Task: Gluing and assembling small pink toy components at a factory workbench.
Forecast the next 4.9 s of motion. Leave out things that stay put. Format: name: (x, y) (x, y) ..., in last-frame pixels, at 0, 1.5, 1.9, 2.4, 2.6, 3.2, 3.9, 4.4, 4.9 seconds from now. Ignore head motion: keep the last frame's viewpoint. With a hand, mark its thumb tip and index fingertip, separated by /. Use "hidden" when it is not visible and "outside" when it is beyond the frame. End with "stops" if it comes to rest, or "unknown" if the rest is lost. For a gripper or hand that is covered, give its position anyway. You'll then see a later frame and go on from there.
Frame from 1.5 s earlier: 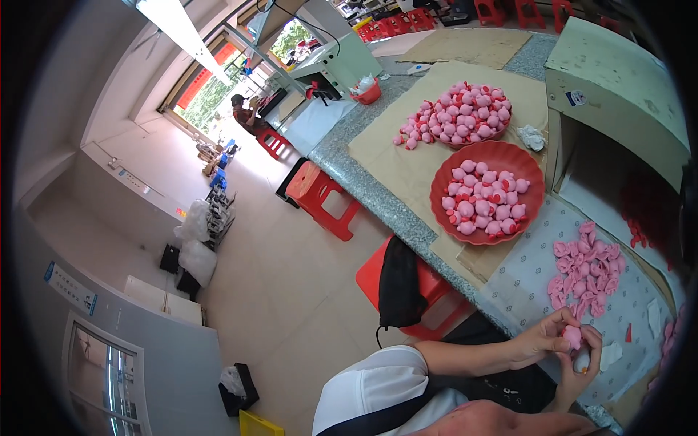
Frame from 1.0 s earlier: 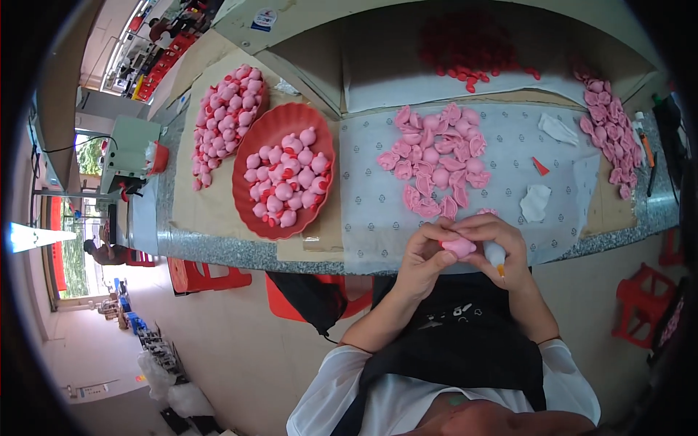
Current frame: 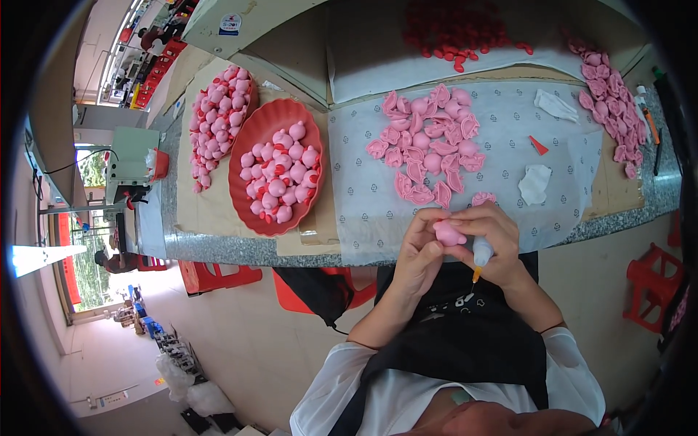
pink toy with red feet: (448, 232) (461, 228) (471, 231) (461, 221) (463, 225) (468, 239) (426, 222) (410, 217) (356, 204)
glue bottle with orange nozzle: (481, 253) (497, 225) (505, 220) (511, 234) (510, 232) (506, 250) (470, 224) (468, 230) (569, 178)
crumpled white tissue: (534, 184) (534, 184) (534, 184) (534, 184) (534, 184) (534, 184) (438, 217) (444, 224) (529, 174)
left hand: (432, 243)/(439, 221) (436, 212)/(465, 211) (455, 218)/(480, 215) (468, 230)/(460, 200) (468, 234)/(463, 204) (466, 246)/(468, 219) (433, 226)/(423, 204) (421, 221)/(405, 202) (366, 204)/(350, 191)
right hand: (446, 251)/(455, 228) (467, 247)/(463, 201) (472, 242)/(470, 207) (474, 234)/(479, 209) (471, 234)/(474, 217) (474, 247)/(477, 232) (450, 216)/(455, 208) (452, 225)/(458, 219) (547, 172)/(550, 142)

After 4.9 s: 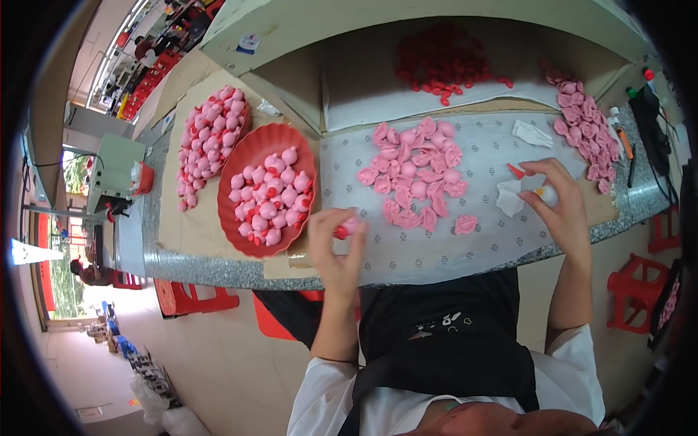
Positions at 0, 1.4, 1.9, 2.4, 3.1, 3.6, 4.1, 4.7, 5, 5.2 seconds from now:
glue bottle with orange nozzle: (546, 195) (507, 244) (495, 252) (481, 248) (482, 252) (493, 234) (516, 229) (508, 280) (499, 282) (497, 282)
pink hollow toy half-shell: (466, 225) (457, 228) (458, 239) (445, 239) (452, 243) (456, 244) (432, 231) (452, 240) stops
red toy feet piece: hidden (478, 235) (469, 240) (457, 240) (459, 244) (467, 251) (436, 245) (452, 257) stops
left hand: (357, 227)/(342, 213) (459, 237)/(456, 217) (454, 244)/(456, 230) (447, 243)/(447, 230) (451, 242)/(448, 237) (453, 271)/(448, 232) (416, 238)/(432, 211) (434, 250)/(455, 226) stops
right hand: (526, 191)/(528, 164) (477, 247)/(479, 226) (465, 251)/(469, 231) (454, 251)/(454, 230) (449, 252)/(453, 239) (469, 249)/(465, 239) (509, 246)/(516, 217) (479, 303)/(524, 269) (470, 306)/(508, 272) (469, 307)/(503, 272)

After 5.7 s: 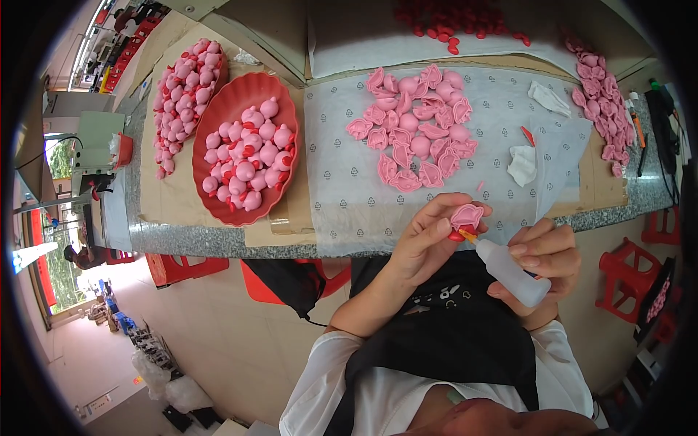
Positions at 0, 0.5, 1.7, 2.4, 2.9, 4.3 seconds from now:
glue bottle with orange nozzle: (509, 271) (508, 273) (525, 261) (529, 258) (533, 259) (520, 260)
right hand: (477, 294)/(525, 264) (475, 294)/(523, 266) (489, 280)/(537, 256) (496, 276)/(542, 252) (498, 276)/(547, 252) (491, 272)/(534, 251)

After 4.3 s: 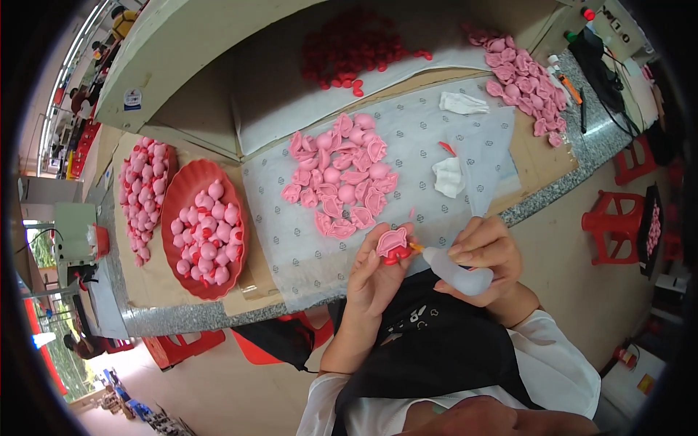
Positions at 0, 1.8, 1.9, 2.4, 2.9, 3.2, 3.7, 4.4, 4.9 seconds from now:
glue bottle with orange nozzle: (456, 271) (464, 273) (466, 274) (466, 275) (457, 277) (456, 276) (456, 272) (452, 275) (479, 251)
pink hollow toy half-shell: (392, 241) hidden (400, 237) (399, 237) (405, 239) (405, 239) (405, 238) (406, 240) (390, 238)
right hand: (434, 289)/(465, 261) (442, 296)/(475, 262) (443, 298)/(478, 262) (443, 300)/(480, 264) (435, 303)/(468, 266) (435, 301)/(466, 265) (432, 299)/(468, 263) (429, 298)/(462, 265) (462, 273)/(499, 237)

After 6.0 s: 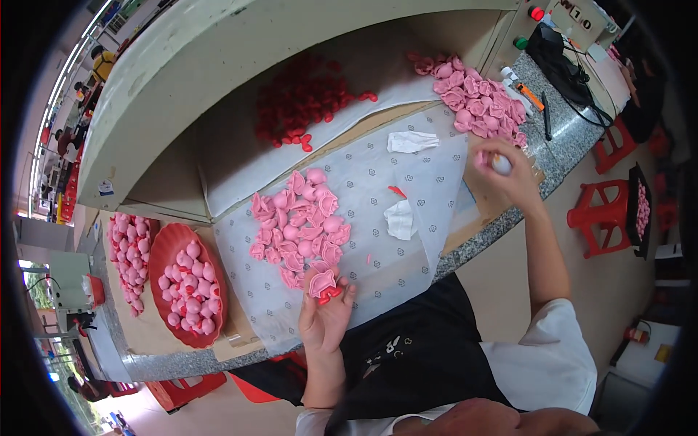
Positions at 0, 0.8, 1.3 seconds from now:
glue bottle with orange nozzle: (501, 163) (497, 241) (403, 292)
pink hollow toy half-shell: (322, 282) (369, 272) (361, 293)
red toy feet piece: (329, 294) (374, 284) (365, 304)
pink rounded toy half-shell: (482, 159) (466, 236) (368, 292)
left hand: (305, 297)/(311, 268) (346, 287)/(352, 252) (349, 299)/(355, 264)
right hand: (480, 167)/(477, 150) (464, 250)/(465, 224) (376, 305)/(367, 278)

